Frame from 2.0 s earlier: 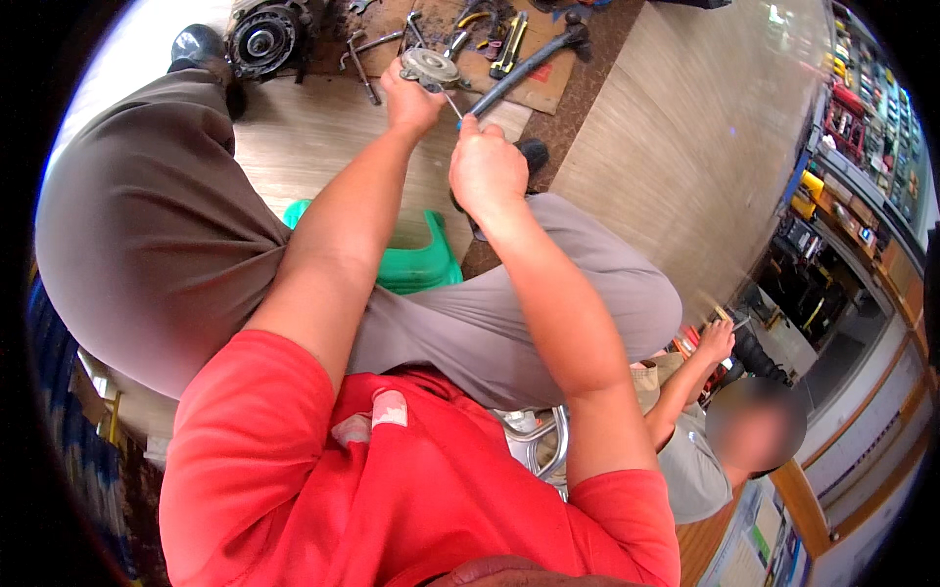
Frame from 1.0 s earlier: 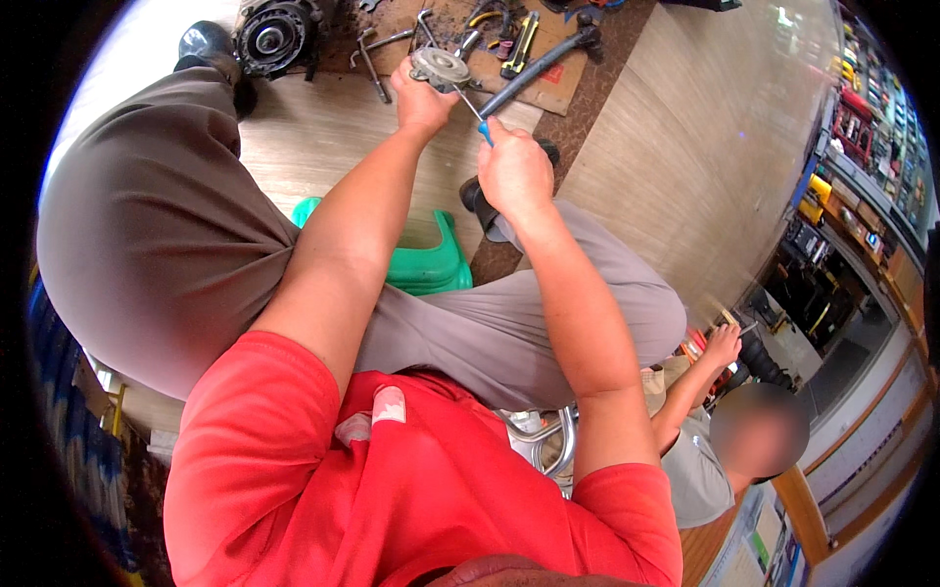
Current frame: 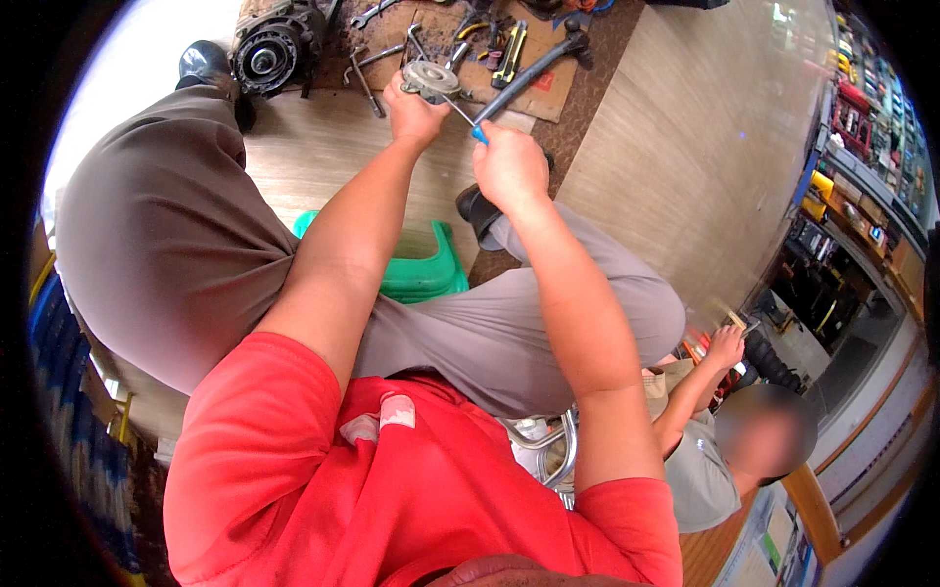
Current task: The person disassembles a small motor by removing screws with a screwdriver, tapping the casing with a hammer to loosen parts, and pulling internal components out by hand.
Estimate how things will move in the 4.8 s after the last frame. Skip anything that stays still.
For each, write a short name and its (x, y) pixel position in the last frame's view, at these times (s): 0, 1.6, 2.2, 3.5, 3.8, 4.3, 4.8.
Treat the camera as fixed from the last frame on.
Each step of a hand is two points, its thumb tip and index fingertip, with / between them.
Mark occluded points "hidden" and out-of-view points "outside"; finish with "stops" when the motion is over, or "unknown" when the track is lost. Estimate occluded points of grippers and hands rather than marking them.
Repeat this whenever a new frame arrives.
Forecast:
round silver metal motor housing: (430, 81) (420, 83) (439, 85) (435, 76) (430, 84) (409, 83) (410, 82)
blue-handled screwdriver: (476, 131) (464, 126) (475, 129) (595, 97) (566, 85) (504, 115) (490, 119)
left hand: (449, 105)/(402, 69) (450, 108)/(402, 75) (458, 108)/(408, 74) (439, 75)/(441, 78) (411, 75)/(433, 87) (373, 72)/(416, 85) (370, 70)/(419, 90)
right hand: (484, 147)/(485, 128) (483, 144)/(483, 129) (485, 146)/(488, 134) (589, 126)/(607, 97) (564, 111)/(578, 88) (509, 131)/(516, 116) (496, 136)/(504, 121)

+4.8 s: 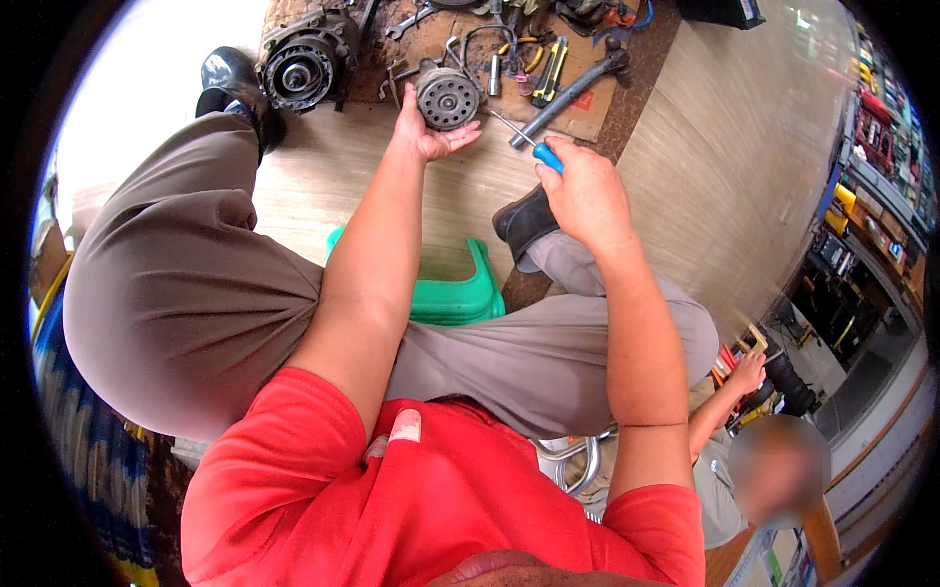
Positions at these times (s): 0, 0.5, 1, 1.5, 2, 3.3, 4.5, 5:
round silver metal motor housing: (446, 97) (447, 97) (447, 97) (447, 98) (450, 99) (461, 112) (447, 76) (445, 77)
blue-handled screwdriver: (536, 148) (536, 148) (535, 149) (535, 151) (535, 151) (534, 146) (517, 119) (542, 113)
right hand: (542, 168)/(551, 151) (542, 168)/(549, 151) (543, 168)/(550, 152) (543, 170)/(549, 149) (543, 170)/(550, 151) (545, 169)/(548, 145) (531, 132)/(540, 120) (529, 123)/(543, 102)

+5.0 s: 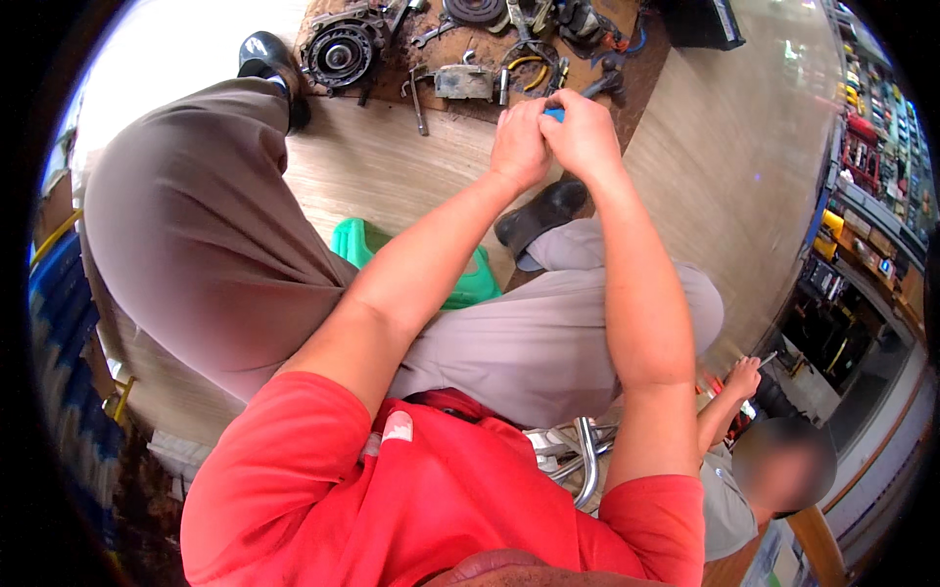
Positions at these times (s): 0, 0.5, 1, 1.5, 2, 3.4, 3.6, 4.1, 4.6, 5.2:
blue-handled screwdriver: (548, 114) (552, 103) (542, 98) (549, 101) (547, 90) (550, 85) (551, 86) (553, 85) stops
ball-peen hammer: (595, 90) (595, 90) (595, 90) (585, 50) (677, 94) (616, 81) (613, 78) (585, 73) (615, 96) (578, 70)
left hand: (548, 127)/(549, 105) (550, 106)/(553, 87) (537, 101)/(545, 83) (540, 105)/(550, 85) (539, 96)/(546, 76) (545, 89)/(548, 76) (544, 87)/(546, 77) (556, 88)/(548, 77) (561, 89)/(546, 78) (544, 85)/(542, 76)
right hand: (537, 119)/(550, 104) (581, 134)/(591, 139) (552, 129)/(558, 137) (577, 112)/(577, 118) (666, 154)/(671, 165) (594, 132)/(612, 133) (598, 133)/(616, 134) (593, 137)/(609, 134) (617, 141)/(630, 145) (598, 139)/(610, 142)

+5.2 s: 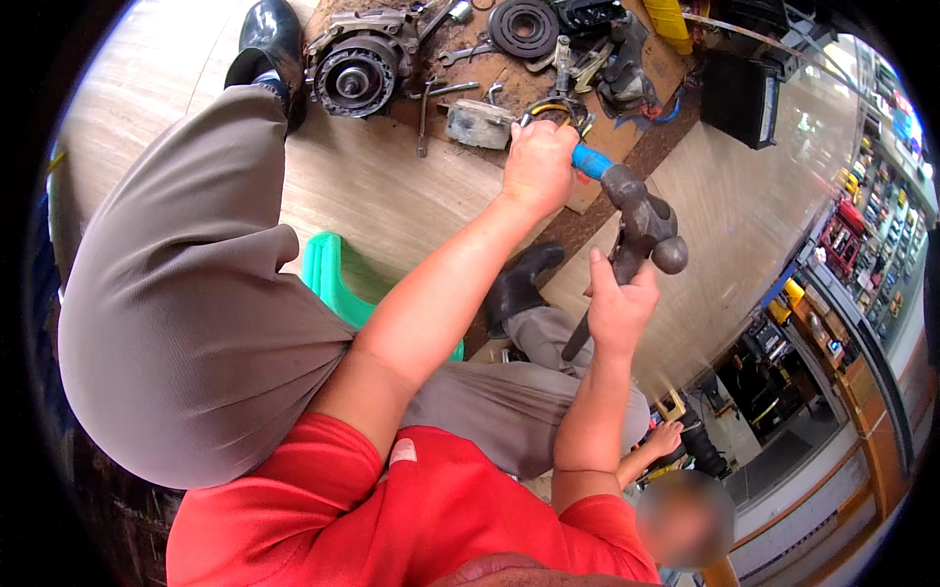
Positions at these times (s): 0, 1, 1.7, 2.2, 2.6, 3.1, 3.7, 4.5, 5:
ball-peen hammer: (624, 264) (615, 259) (622, 264) (624, 264) (626, 268) (672, 315) (676, 303) (636, 245) (642, 246)
right hand: (601, 251)/(611, 256) (583, 256)/(596, 252) (592, 255)/(601, 262) (591, 258)/(603, 255) (595, 256)/(605, 260) (648, 290)/(660, 288) (647, 271)/(653, 277) (606, 237)/(617, 248) (614, 237)/(625, 248)

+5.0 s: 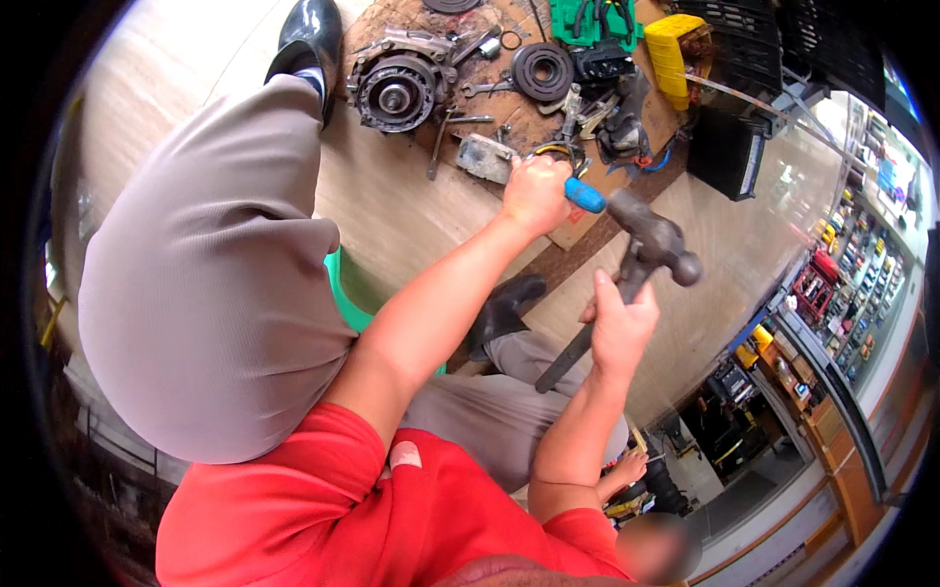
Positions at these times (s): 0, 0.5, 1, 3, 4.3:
blue-handled screwdriver: (566, 186) (563, 190) (560, 191) (556, 192) (530, 203)
ball-peen hammer: (629, 282) (637, 296) (650, 314) (611, 283) (557, 226)
left hand: (557, 187)/(559, 180) (554, 188)/(557, 183) (555, 191)/(555, 187) (557, 193)/(551, 184) (506, 183)/(470, 126)
right hand: (604, 272)/(613, 282) (614, 280)/(622, 288) (616, 285)/(623, 298) (585, 275)/(594, 281) (528, 220)/(533, 222)

